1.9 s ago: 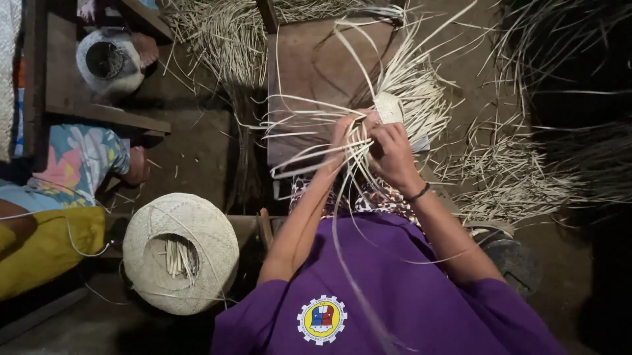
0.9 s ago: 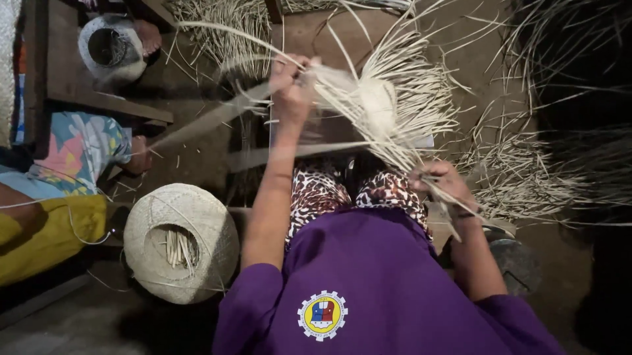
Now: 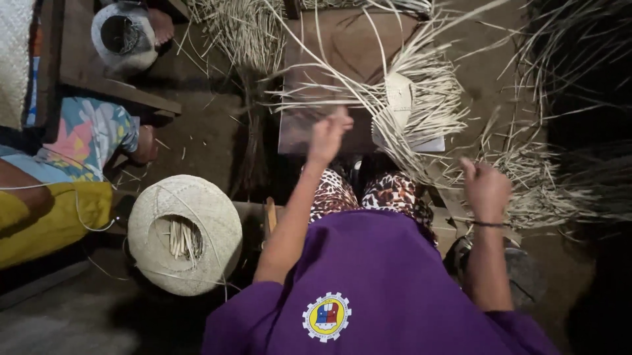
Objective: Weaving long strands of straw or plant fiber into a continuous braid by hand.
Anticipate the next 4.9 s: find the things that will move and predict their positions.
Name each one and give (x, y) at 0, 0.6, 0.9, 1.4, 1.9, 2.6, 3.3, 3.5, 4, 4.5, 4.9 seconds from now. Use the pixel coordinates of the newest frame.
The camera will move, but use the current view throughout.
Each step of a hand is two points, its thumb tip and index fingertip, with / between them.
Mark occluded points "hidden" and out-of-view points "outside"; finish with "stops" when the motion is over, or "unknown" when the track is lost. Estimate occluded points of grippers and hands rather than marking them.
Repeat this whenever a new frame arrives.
partly woven straw piece with loose strands: (397, 101) (374, 119) (384, 120) (388, 123) (389, 124) (395, 126) (395, 120) (394, 117) (390, 114) (393, 114) (402, 114)
left hand: (339, 113)/(352, 121) (363, 146)/(366, 147) (382, 144)/(380, 152) (379, 149)/(376, 155) (379, 145)/(377, 151) (385, 146)/(380, 151) (381, 151)/(374, 160) (382, 152)/(377, 159) (386, 144)/(383, 145) (388, 140)/(380, 142) (387, 137)/(381, 141)
right hand: (459, 161)/(472, 180) (376, 156)/(387, 123) (392, 149)/(396, 131) (381, 156)/(386, 156) (386, 157)/(390, 157) (390, 158)/(393, 158) (388, 140)/(394, 135) (388, 142)/(387, 133) (391, 144)/(384, 139) (390, 135)/(391, 138) (379, 155)/(380, 151)

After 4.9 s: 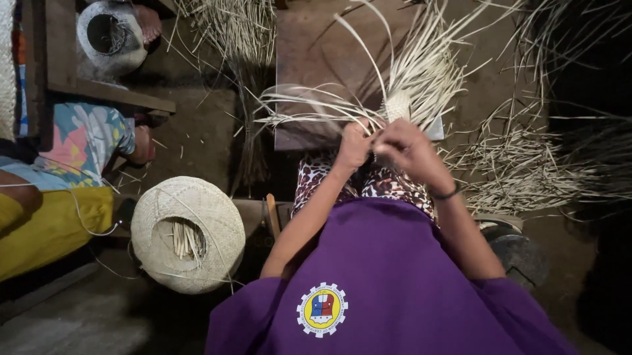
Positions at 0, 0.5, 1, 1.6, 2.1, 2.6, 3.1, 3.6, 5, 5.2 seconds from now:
partly woven straw piece with loose strands: (397, 107) (397, 112) (404, 118) (401, 122) (399, 118) (398, 116) (399, 115) (399, 108) (397, 103) (399, 101)
left hand: (383, 131)/(377, 136) (381, 128)/(378, 130) (399, 132)/(390, 130) (325, 10)/(322, 15) (358, 143)/(353, 141) (376, 148)/(376, 145) (377, 145)/(377, 141) (382, 145)/(380, 144) (378, 142)/(375, 148) (379, 142)/(380, 145)
right hand: (375, 152)/(375, 148) (402, 135)/(402, 136) (392, 151)/(393, 158) (389, 156)/(392, 165) (382, 150)/(384, 158) (386, 147)/(387, 152) (391, 141)/(390, 146) (400, 133)/(394, 130) (392, 139)/(385, 131) (391, 134)/(384, 132)

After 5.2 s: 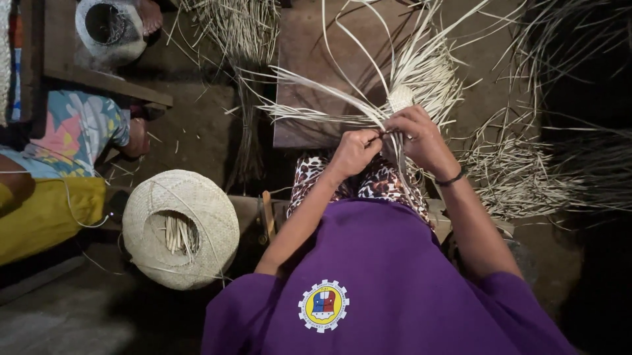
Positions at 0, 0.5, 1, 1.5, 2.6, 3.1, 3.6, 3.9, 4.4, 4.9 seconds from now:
left hand: (379, 140)/(379, 143) (370, 135)/(377, 134) (382, 136)/(378, 137) (382, 138)/(386, 132) (385, 135)/(385, 129) (380, 136)/(388, 136) (379, 142)/(386, 130) (387, 137)/(389, 155) (387, 137)/(387, 135) (384, 134)/(382, 138)

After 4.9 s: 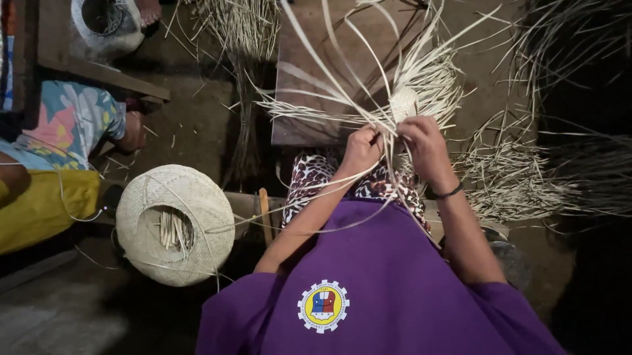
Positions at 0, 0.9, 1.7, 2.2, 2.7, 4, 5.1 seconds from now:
partly woven straw piece with loose strands: (403, 105) (405, 103) (404, 107) (406, 107) (402, 123) (406, 107) (410, 113)
left hand: (386, 135)/(383, 139) (391, 140)/(384, 145) (384, 131)/(383, 135) (386, 129)/(384, 136) (398, 132)/(396, 137) (396, 135)/(390, 132) (404, 124)/(384, 134)
right hand: (400, 133)/(398, 130) (403, 121)/(397, 113) (397, 152)/(394, 132) (375, 154)/(384, 139) (581, 126)/(567, 117) (400, 127)/(395, 124) (423, 124)/(425, 147)

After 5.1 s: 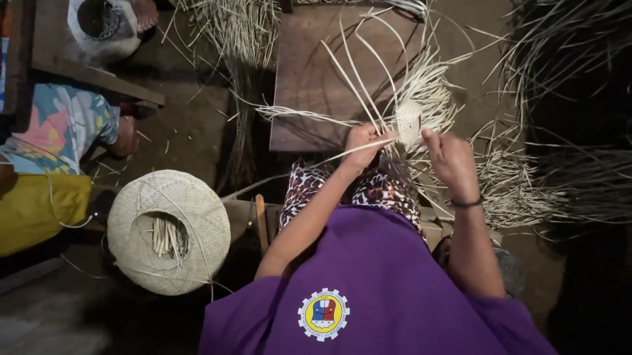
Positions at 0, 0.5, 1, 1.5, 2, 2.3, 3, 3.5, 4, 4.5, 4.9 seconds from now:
left hand: (402, 132)/(382, 142) (381, 145)/(371, 138) (387, 144)/(382, 146) (383, 149)/(384, 149) (389, 150)/(391, 149) (389, 149)/(391, 145) (388, 149)/(390, 145) (384, 150)/(388, 144) (373, 145)/(372, 143) (378, 146)/(380, 142) (386, 145)/(389, 148)
right hand: (421, 133)/(422, 155) (388, 164)/(392, 167) (387, 170)/(397, 170) (404, 171)/(407, 162) (413, 141)/(406, 137) (403, 151)/(396, 140) (402, 140)/(398, 133) (397, 152)/(394, 153) (400, 139)/(391, 140) (398, 138)/(391, 137) (384, 143)/(390, 138)

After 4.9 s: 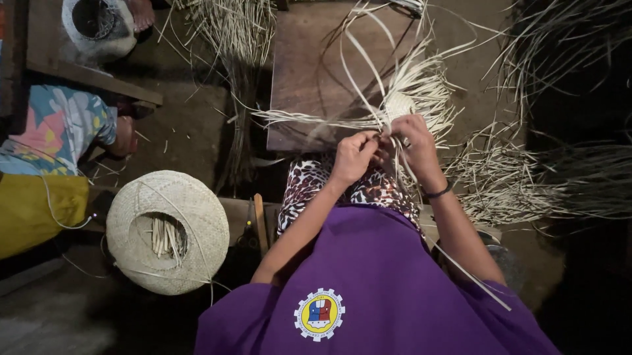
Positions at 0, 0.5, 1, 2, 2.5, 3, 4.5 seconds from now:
partly woven straw piece with loose strands: (398, 107) (404, 110) (399, 111) (400, 114) (404, 114) (397, 128) (403, 111)
left hand: (383, 141)/(387, 144) (377, 144)/(381, 143) (379, 140)/(390, 132) (384, 141)/(387, 135) (379, 147)/(383, 145) (392, 147)/(381, 155) (394, 139)/(388, 140)
right hand: (382, 139)/(388, 133) (390, 134)/(389, 128) (395, 137)/(389, 137) (399, 139)/(396, 138) (402, 145)/(390, 130) (481, 75)/(471, 67) (396, 136)/(393, 125)

